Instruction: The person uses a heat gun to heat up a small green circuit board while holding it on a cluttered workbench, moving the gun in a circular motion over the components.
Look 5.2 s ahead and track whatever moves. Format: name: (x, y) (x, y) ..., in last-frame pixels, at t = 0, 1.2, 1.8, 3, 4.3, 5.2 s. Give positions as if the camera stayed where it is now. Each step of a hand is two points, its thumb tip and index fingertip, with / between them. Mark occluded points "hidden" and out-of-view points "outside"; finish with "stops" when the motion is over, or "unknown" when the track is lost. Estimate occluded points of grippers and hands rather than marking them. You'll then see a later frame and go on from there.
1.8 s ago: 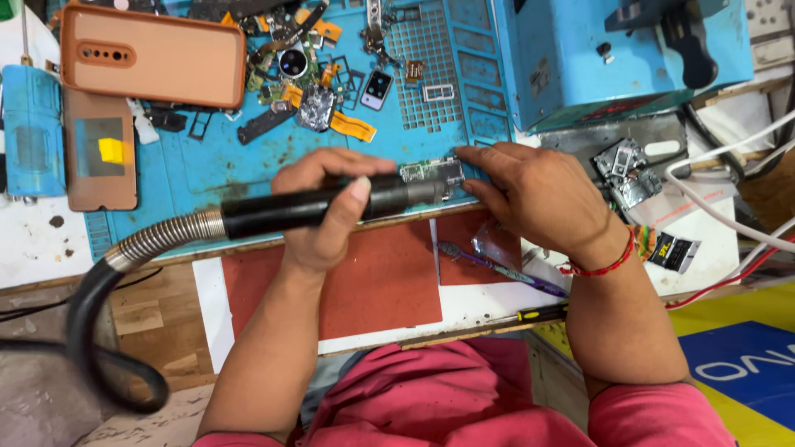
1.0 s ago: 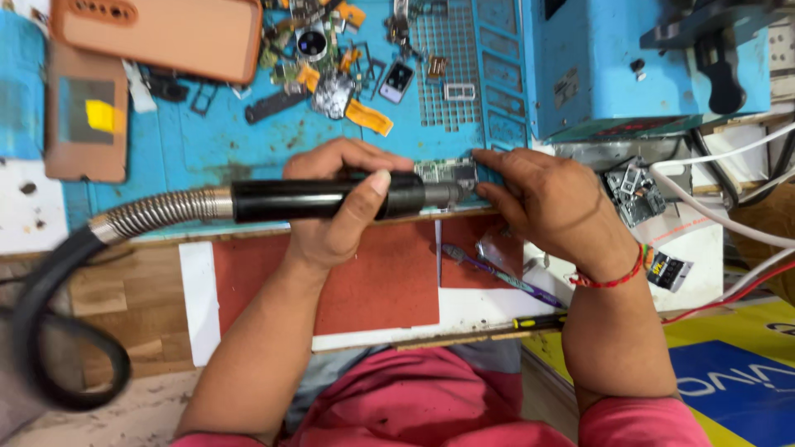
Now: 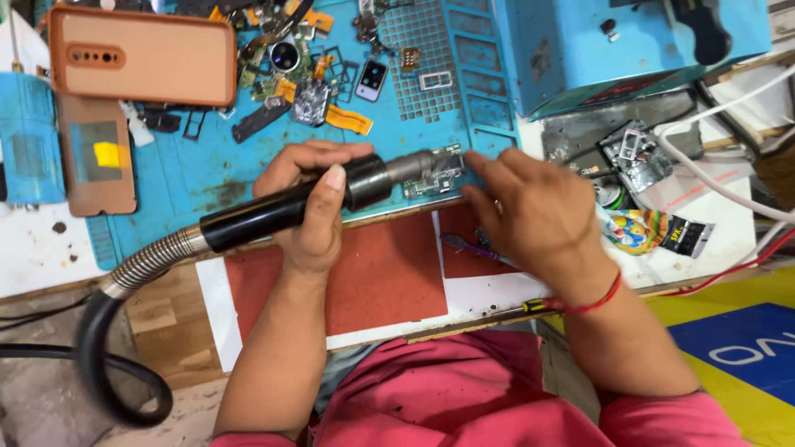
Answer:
left hand: (337, 170)/(345, 159) (348, 170)/(348, 158) (356, 178)/(356, 165) (329, 160)/(333, 151) (342, 171)/(344, 161) (329, 168)/(334, 159)
right hand: (470, 193)/(470, 160) (453, 230)/(474, 169) (470, 230)/(472, 170) (464, 235)/(473, 170) stops

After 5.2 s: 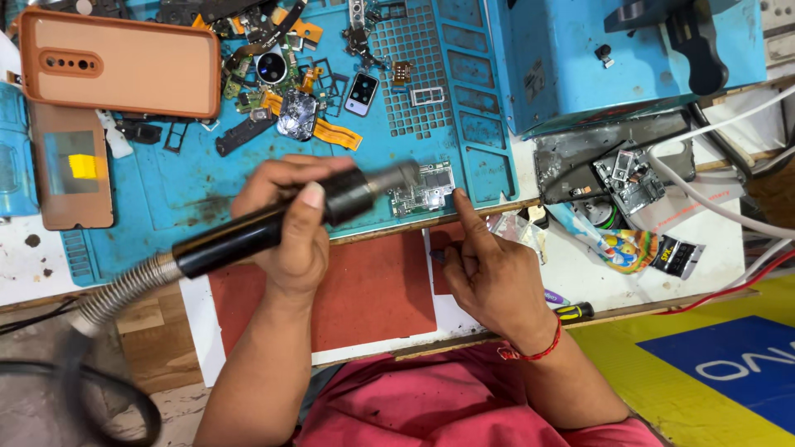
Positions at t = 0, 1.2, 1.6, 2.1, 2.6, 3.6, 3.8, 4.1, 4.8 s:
black heat gun with hose: (267, 228) (292, 229) (269, 226) (271, 229) (284, 241) (283, 233) stops
left hand: (320, 193)/(325, 181) (331, 199)/(338, 193) (315, 191)/(325, 181) (320, 189)/(326, 178) (330, 202)/(335, 192) (325, 193)/(333, 185) (324, 193)/(329, 186) (322, 189)/(331, 179) (327, 194)/(333, 180)
right hand: (452, 254)/(463, 190) (454, 252)/(464, 189) (454, 255)/(464, 191) (453, 254)/(461, 188) (453, 254)/(465, 185) (457, 201)/(453, 152) (456, 197)/(443, 158) (467, 199)/(456, 162) (441, 206)/(467, 167)

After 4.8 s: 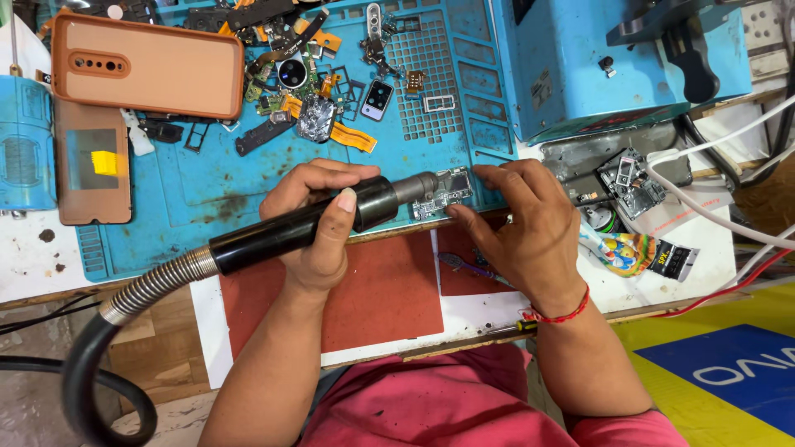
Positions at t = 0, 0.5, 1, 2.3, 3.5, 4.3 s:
black heat gun with hose: (302, 228) (306, 233) (302, 230) (298, 235) (310, 237) (318, 236)
right hand: (454, 209)/(480, 171) (457, 213)/(476, 151) (452, 209)/(467, 154) (468, 206)/(466, 167) (473, 200)/(464, 165) (473, 203)/(466, 164)

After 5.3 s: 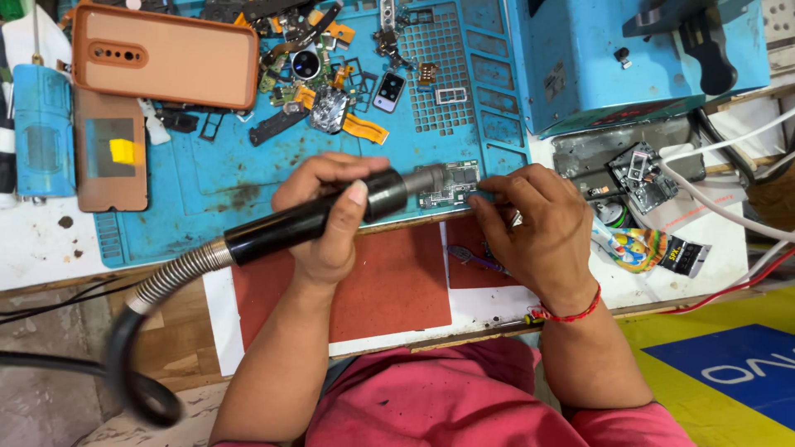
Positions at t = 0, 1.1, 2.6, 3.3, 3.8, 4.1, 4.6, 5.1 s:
black heat gun with hose: (316, 219) (329, 227) (329, 223) (317, 220) (326, 228) (314, 225) (322, 230) (332, 231)
right hand: (473, 197)/(486, 190) (469, 195)/(483, 173) (464, 199)/(481, 178) stops

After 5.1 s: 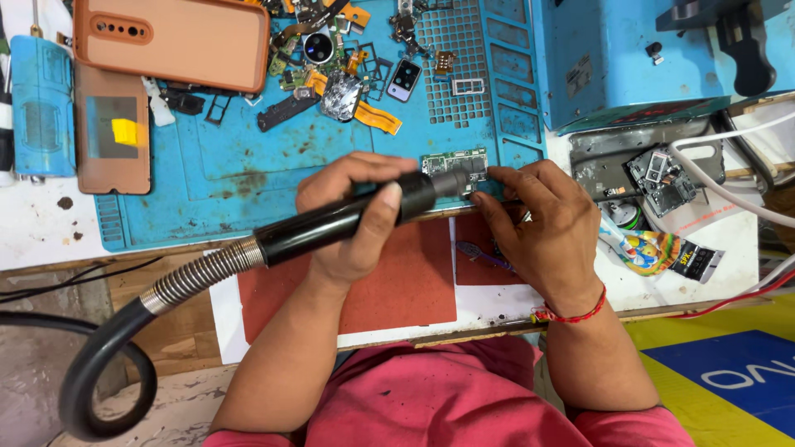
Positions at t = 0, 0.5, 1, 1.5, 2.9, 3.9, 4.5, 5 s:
black heat gun with hose: (344, 219) (349, 220) (345, 220) (333, 212) (337, 215) (323, 217) stops
left hand: (389, 183)/(389, 169) (396, 187)/(393, 172) (397, 191)/(389, 174) (390, 184)/(386, 166) (385, 191)/(380, 170) (362, 180)/(358, 162) (369, 184)/(369, 173) (367, 180)/(365, 170)

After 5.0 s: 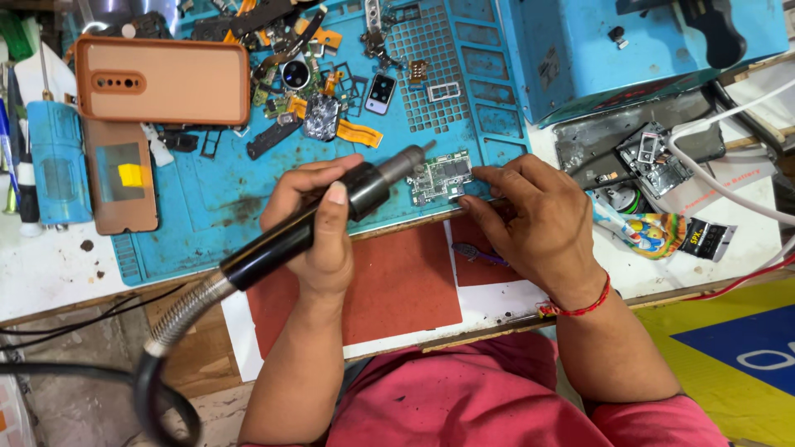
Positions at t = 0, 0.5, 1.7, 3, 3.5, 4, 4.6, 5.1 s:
black heat gun with hose: (302, 231) (308, 230) (294, 235) (300, 233) (303, 224) (316, 229) (307, 225) (323, 222)
left hand: (342, 193)/(343, 183) (349, 194)/(351, 183) (338, 201)/(341, 190) (340, 196)/(342, 181) (336, 186)/(336, 169) (355, 194)/(356, 178) (343, 188)/(342, 168) (361, 193)/(360, 176)

